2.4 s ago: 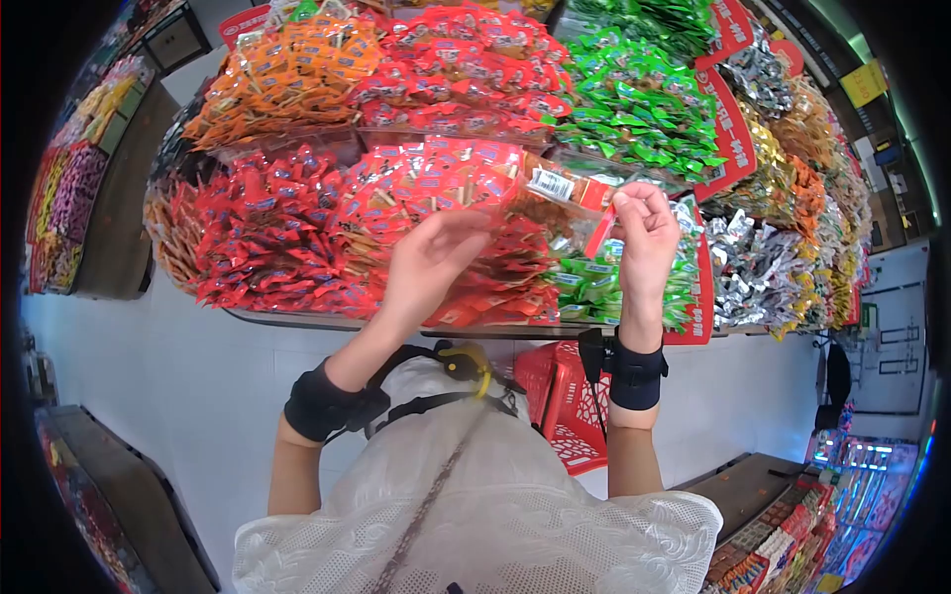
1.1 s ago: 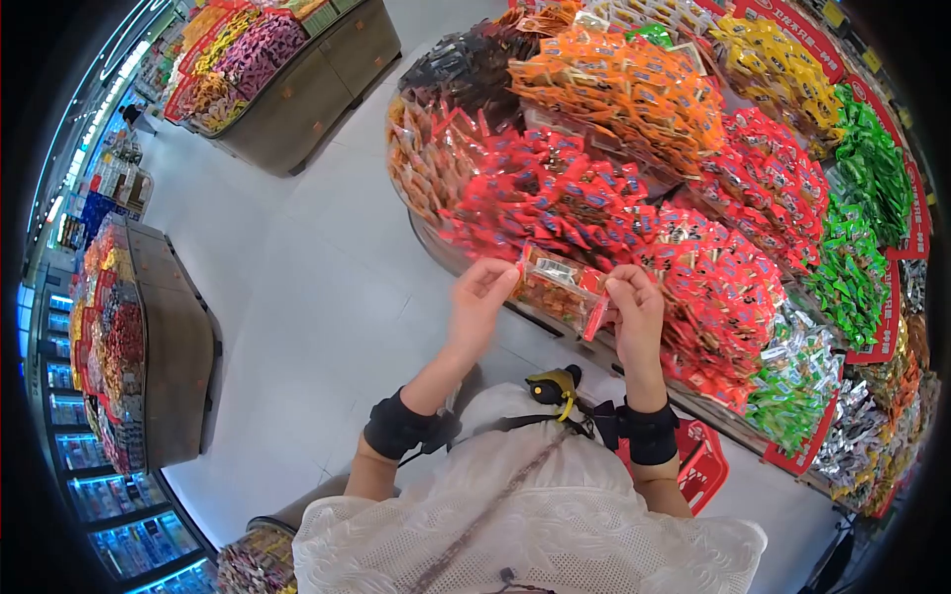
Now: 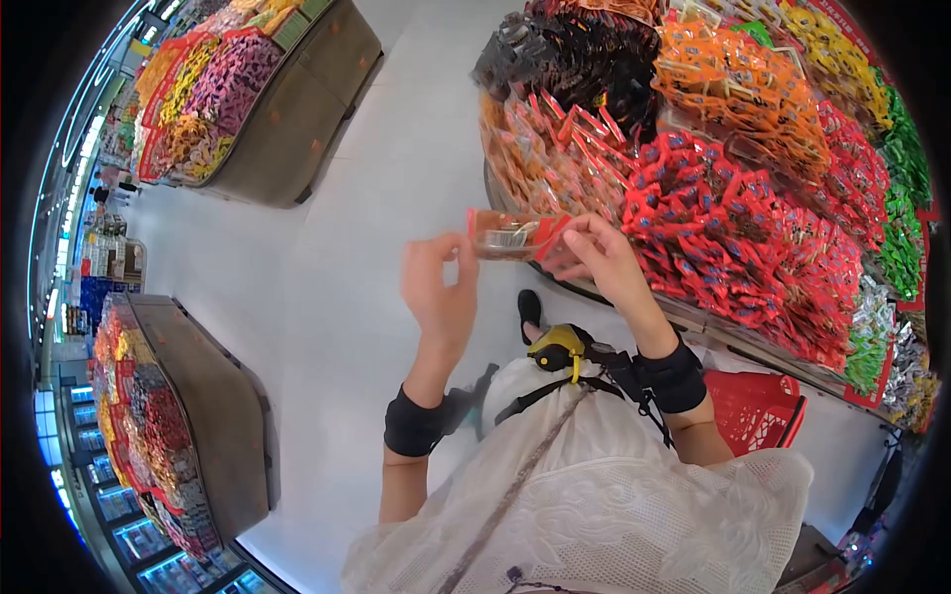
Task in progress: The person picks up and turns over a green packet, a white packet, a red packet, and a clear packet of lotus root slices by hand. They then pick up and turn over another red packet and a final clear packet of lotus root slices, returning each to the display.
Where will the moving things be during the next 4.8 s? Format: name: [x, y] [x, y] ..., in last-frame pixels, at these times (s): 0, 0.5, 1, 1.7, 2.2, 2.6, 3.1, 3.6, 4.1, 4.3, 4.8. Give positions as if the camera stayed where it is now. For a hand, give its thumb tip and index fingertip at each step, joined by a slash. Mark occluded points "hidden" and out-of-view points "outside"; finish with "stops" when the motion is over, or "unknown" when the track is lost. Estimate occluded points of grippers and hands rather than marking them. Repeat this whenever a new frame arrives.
clear snack packet with red ends: [516, 238] [510, 166] [526, 113] [529, 127] [649, 232] [634, 226] [630, 167] [620, 158] [620, 157] hidden hidden
left hand: [465, 244]/[462, 242] [463, 191]/[469, 192] [486, 109]/[498, 105] [498, 125]/[514, 118] [617, 167]/[624, 166] [611, 196]/[620, 190] [599, 200]/[615, 194] [595, 202]/[601, 198] [599, 203]/[606, 201] [598, 183]/[605, 180] [610, 176]/[615, 179]
right hand: [571, 230]/[564, 235] [545, 140]/[524, 135] [542, 101]/[548, 97] [525, 125]/[548, 117] [652, 238]/[674, 247] [635, 236]/[659, 245] [630, 175]/[652, 171] [619, 173]/[627, 164] [626, 174]/[628, 171] [645, 155]/[655, 151] [598, 255]/[614, 253]

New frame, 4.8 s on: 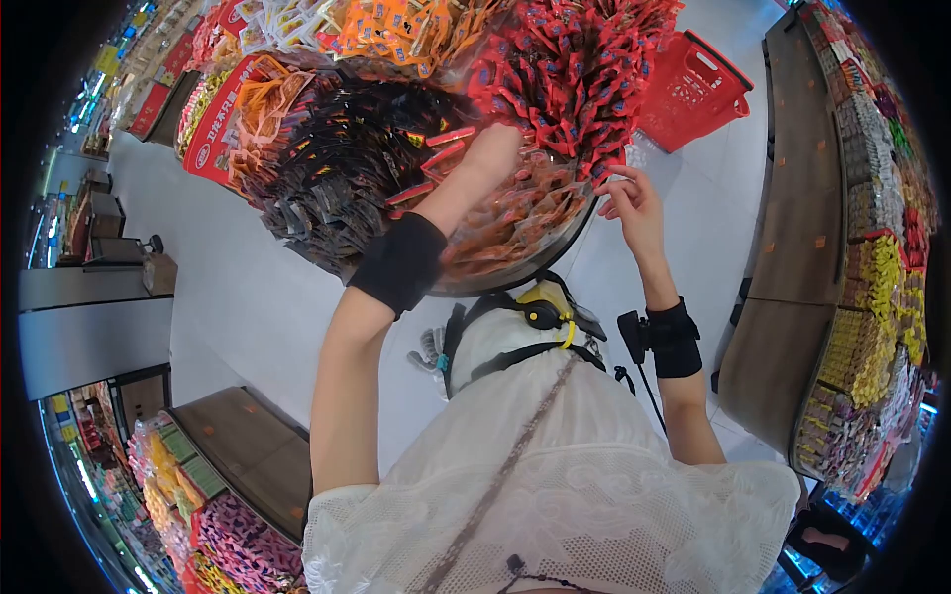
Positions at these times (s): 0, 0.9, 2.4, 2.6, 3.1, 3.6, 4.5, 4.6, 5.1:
left hand: [509, 156]/[510, 152] [514, 155]/[500, 146] [427, 187]/[425, 176] [460, 189]/[459, 179] [551, 208]/[540, 204] [426, 139]/[422, 133] [446, 149]/[435, 143] [436, 149]/[420, 144] [426, 218]/[413, 215]
right hand: [613, 185]/[610, 169] [614, 171]/[609, 160] [582, 196]/[578, 193] [576, 193]/[572, 189] [568, 185]/[562, 179] [575, 203]/[571, 198] [562, 181]/[553, 171] [574, 179]/[565, 169] [572, 182]/[565, 175]

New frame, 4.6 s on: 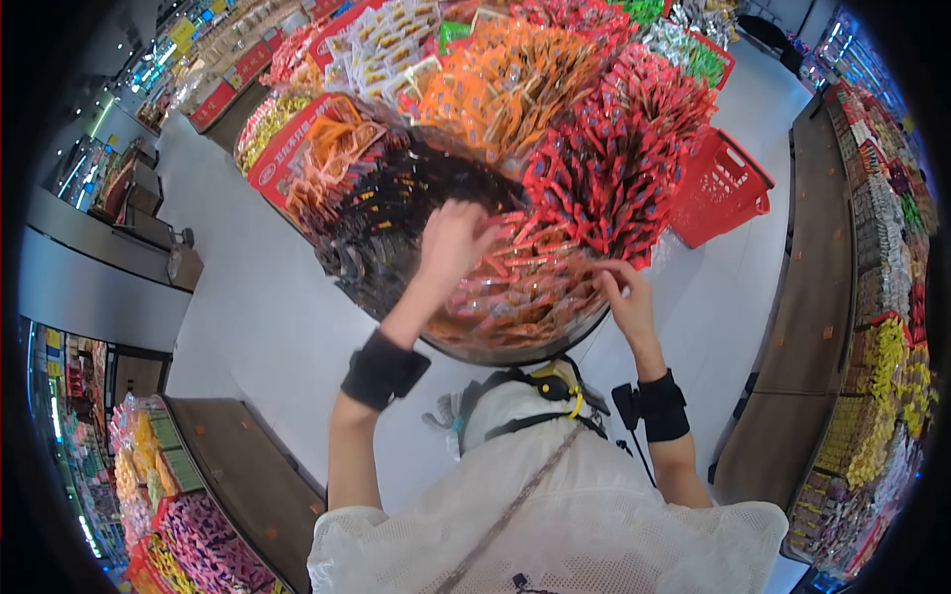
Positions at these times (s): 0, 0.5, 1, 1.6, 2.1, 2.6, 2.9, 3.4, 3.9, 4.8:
red and gold dried tofu packet: hidden [487, 20] [487, 20] [487, 20] [487, 20] [487, 20] [487, 20] [486, 17] [472, 16] [603, 100]
left hand: [494, 231]/[482, 224] [475, 289]/[465, 284] [480, 297]/[473, 290] [482, 297]/[477, 289] [493, 253]/[488, 242] [472, 95]/[466, 90] [464, 30]/[456, 29] [472, 16]/[462, 15] [465, 7]/[458, 12] [582, 99]/[582, 90]
right hand: [605, 274]/[599, 265] [603, 276]/[597, 270] [597, 275]/[593, 269] [606, 273]/[600, 267] [608, 269]/[602, 263] [631, 243]/[625, 236] [653, 199]/[646, 191] [685, 157]/[677, 150] [681, 148]/[673, 141] [663, 137]/[641, 146]

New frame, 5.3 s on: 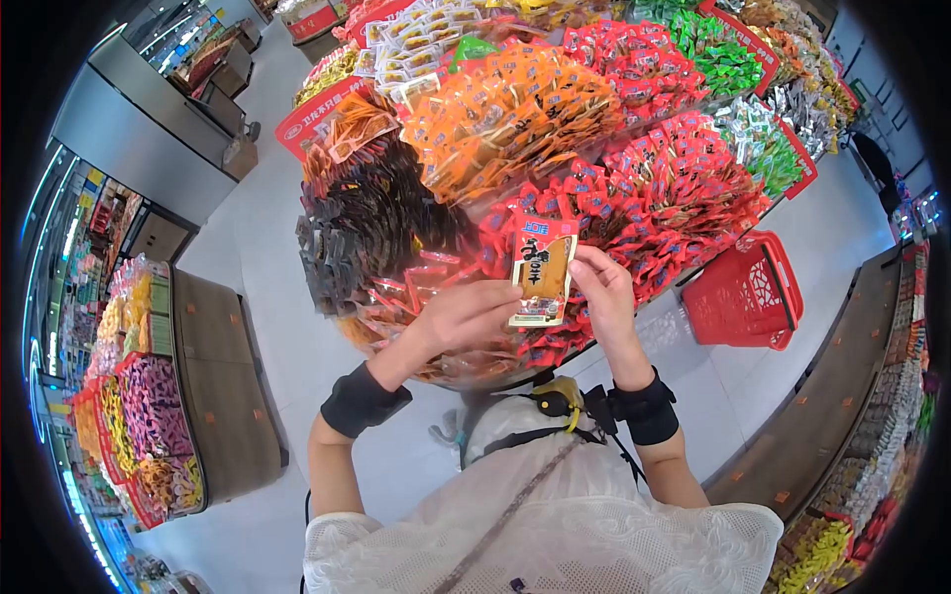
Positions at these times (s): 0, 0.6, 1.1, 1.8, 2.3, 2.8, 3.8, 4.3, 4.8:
red and gold dried tofu packet: [542, 270] [550, 276] [541, 300] [543, 328] [662, 241] [740, 128] [702, 149] [691, 150] hidden
left hand: [503, 316]/[518, 299] [509, 325]/[529, 304] [497, 342]/[521, 326] [490, 362]/[511, 349] [634, 258]/[645, 228] [699, 162]/[690, 141] [700, 171]/[699, 164] stops
right hand: [572, 264]/[562, 250] [580, 270]/[570, 257] [555, 284]/[552, 274] [559, 316]/[559, 303] [686, 219]/[684, 211] [761, 128]/[758, 123] [711, 137]/[705, 130] [705, 149]/[701, 146] [731, 136]/[725, 128]

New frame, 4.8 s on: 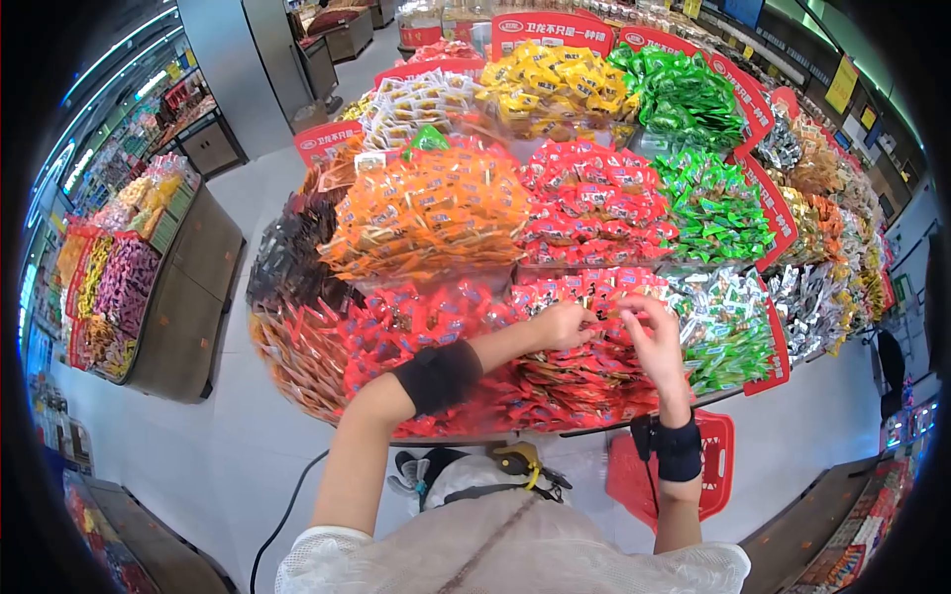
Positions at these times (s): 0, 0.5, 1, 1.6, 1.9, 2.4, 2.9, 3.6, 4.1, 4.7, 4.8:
clear packet of lotus root slices: [478, 134] [478, 134] [478, 134] [478, 134] [482, 125] [479, 118] [498, 226] [517, 341] [526, 353] [553, 335] [553, 334]
left hand: [591, 336]/[595, 328] [579, 299]/[586, 288] [455, 133]/[455, 122] [465, 125]/[469, 118] [467, 123]/[467, 117] [479, 85]/[470, 81] [501, 167]/[497, 171] [541, 297]/[537, 296] [548, 317]/[543, 311] [520, 310]/[515, 310] [518, 310]/[512, 311]
right hand: [625, 314]/[622, 303] [621, 348]/[618, 336] [622, 360]/[619, 350] [624, 367]/[622, 357] [623, 366]/[620, 356] [620, 369]/[618, 358] [592, 354]/[583, 343] [549, 359]/[541, 343] [547, 366]/[544, 352] [572, 355]/[571, 349] [572, 356]/[571, 350]

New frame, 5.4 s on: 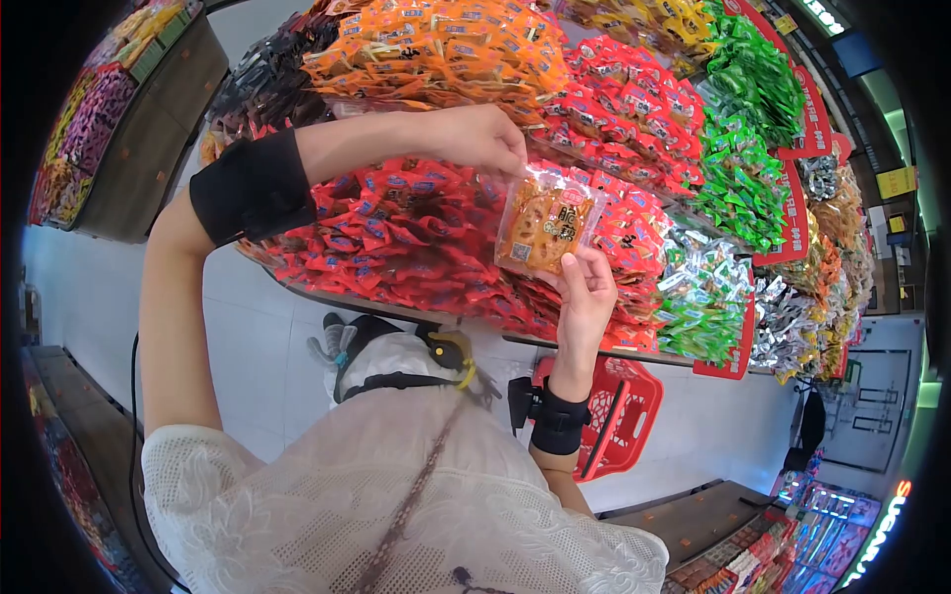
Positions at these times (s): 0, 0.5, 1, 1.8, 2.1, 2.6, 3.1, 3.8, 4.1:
clear packet of lotus root slices: [548, 221] [545, 223] [544, 222] [545, 223] [544, 224] [526, 229] [555, 234] [544, 238] [550, 231]
left hand: [524, 171]/[513, 176] [517, 175]/[513, 175] [513, 174]/[511, 177] [512, 175]/[512, 175] [510, 176]/[510, 175] [529, 199]/[525, 190] [558, 222]/[566, 211] [551, 184]/[575, 179] [527, 177]/[531, 180]
right hand: [570, 256]/[570, 247] [566, 258]/[568, 247] [566, 255]/[566, 245] [566, 256]/[567, 246] [566, 258]/[567, 247] [554, 257]/[551, 247] [592, 252]/[550, 231] [575, 254]/[556, 225] [576, 261]/[573, 237]

